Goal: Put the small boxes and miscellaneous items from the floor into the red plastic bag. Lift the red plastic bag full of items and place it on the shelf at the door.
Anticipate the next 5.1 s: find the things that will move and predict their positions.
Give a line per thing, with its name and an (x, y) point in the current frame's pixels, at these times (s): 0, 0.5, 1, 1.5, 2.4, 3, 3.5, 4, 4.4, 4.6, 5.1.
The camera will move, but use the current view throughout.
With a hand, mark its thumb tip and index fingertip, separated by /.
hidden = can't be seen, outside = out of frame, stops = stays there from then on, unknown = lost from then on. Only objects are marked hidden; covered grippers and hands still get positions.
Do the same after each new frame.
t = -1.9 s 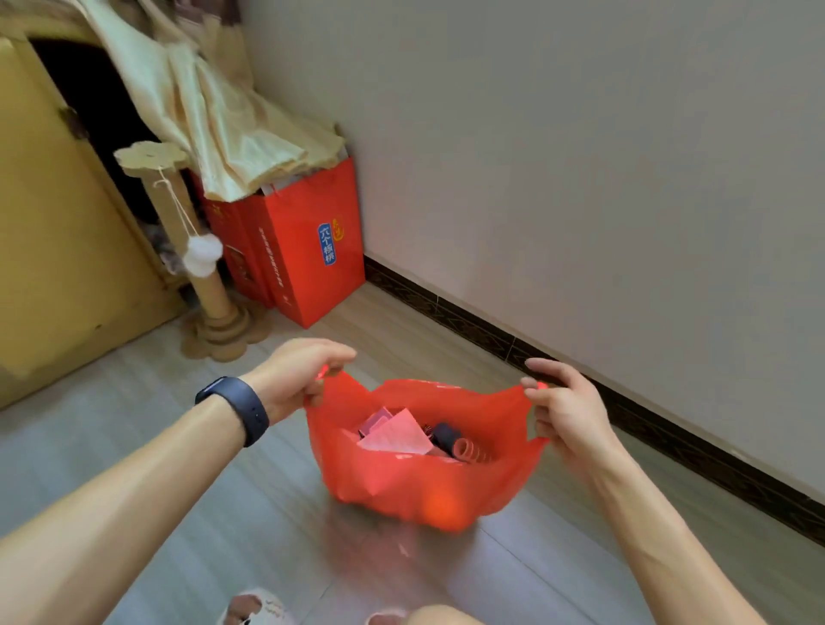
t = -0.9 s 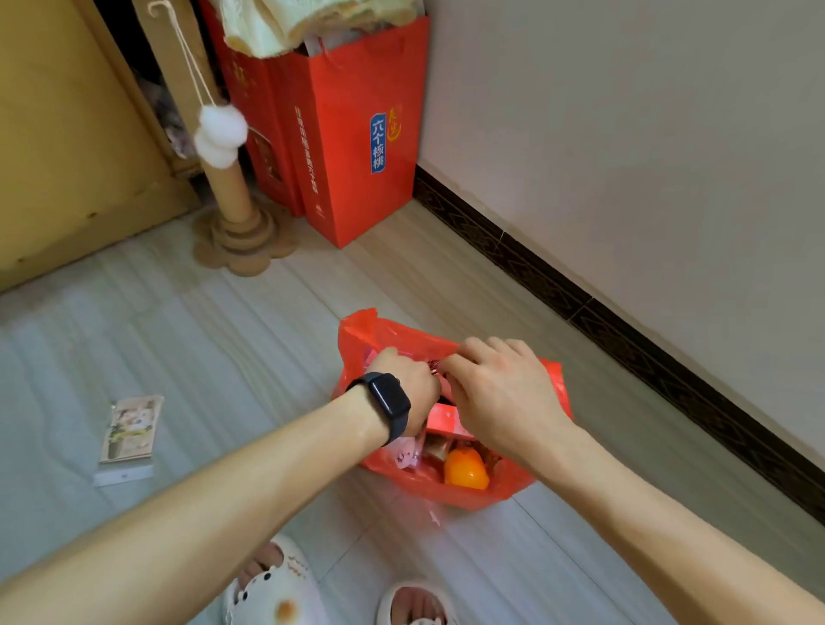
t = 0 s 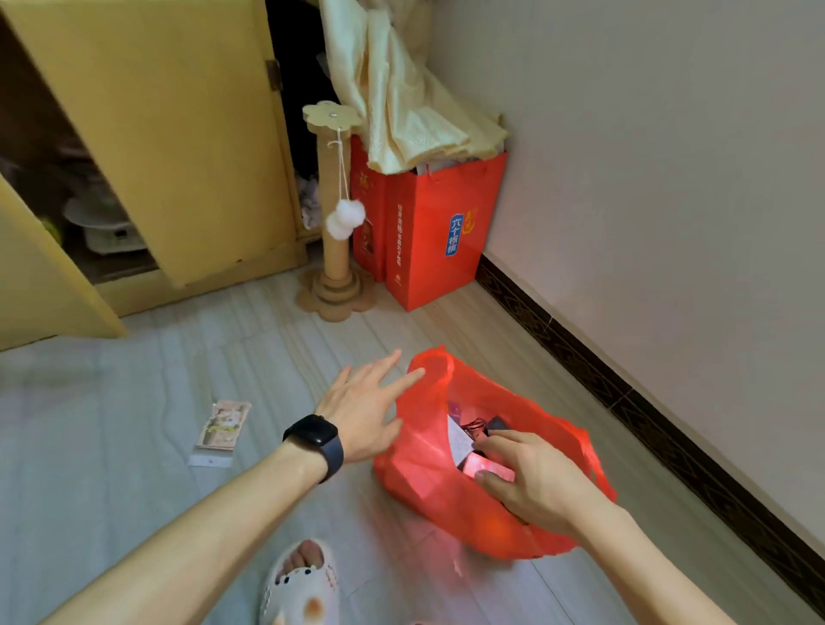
red plastic bag: (483, 464) (454, 430) (454, 430) (454, 430) (482, 464) (482, 471) (469, 462) (375, 454) (358, 456) (360, 415) (270, 78)
small flat pink printed packet: (222, 429) (222, 429) (224, 421) (272, 441) (556, 484) (490, 487) (442, 472) (399, 459) (367, 449) (359, 411) outside
left hand: (400, 418)/(423, 364) (224, 503)/(222, 450) (242, 441)/(226, 415) (270, 468)/(257, 419) (472, 446)/(488, 396) (452, 397)/(453, 392) (433, 333)/(450, 348) (353, 377)/(363, 358) (356, 373)/(372, 358) (338, 346)/(358, 335) outside
right hand: (478, 472)/(470, 448) (330, 502)/(313, 477) (301, 479)/(304, 443) (278, 417)/(289, 420) (572, 504)/(569, 477) (569, 477)/(598, 452) (553, 348)/(529, 358) (449, 367)/(436, 357) (402, 354)/(381, 359) (408, 326)/(387, 332) outside

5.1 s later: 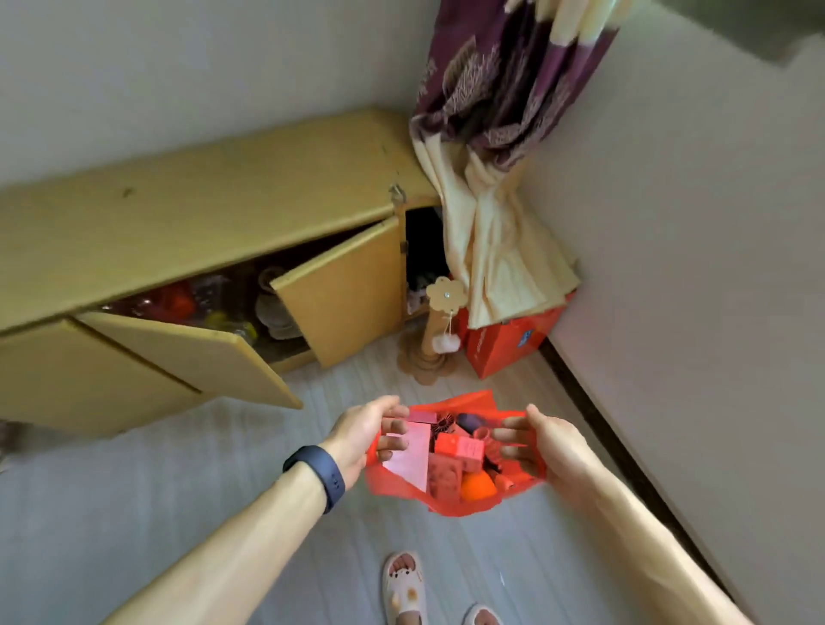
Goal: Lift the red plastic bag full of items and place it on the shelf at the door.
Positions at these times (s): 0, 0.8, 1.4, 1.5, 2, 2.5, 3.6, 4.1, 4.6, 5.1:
red plastic bag: (449, 457) outside hidden hidden outside outside outside outside outside outside

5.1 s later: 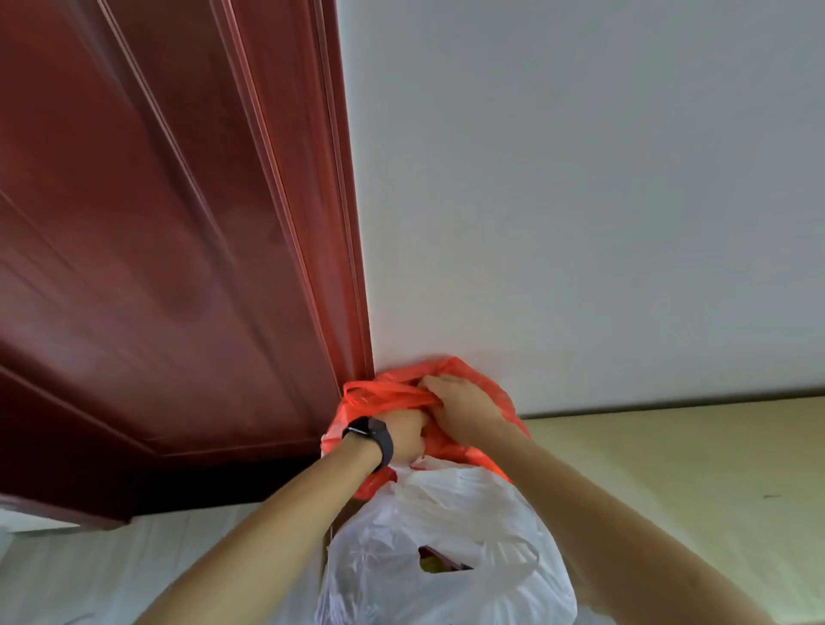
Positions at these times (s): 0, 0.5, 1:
left hand: (418, 432)/(417, 438) (407, 429)/(401, 396) (415, 434)/(417, 404)
right hand: (431, 399)/(421, 391) (437, 403)/(434, 369) (436, 431)/(441, 392)

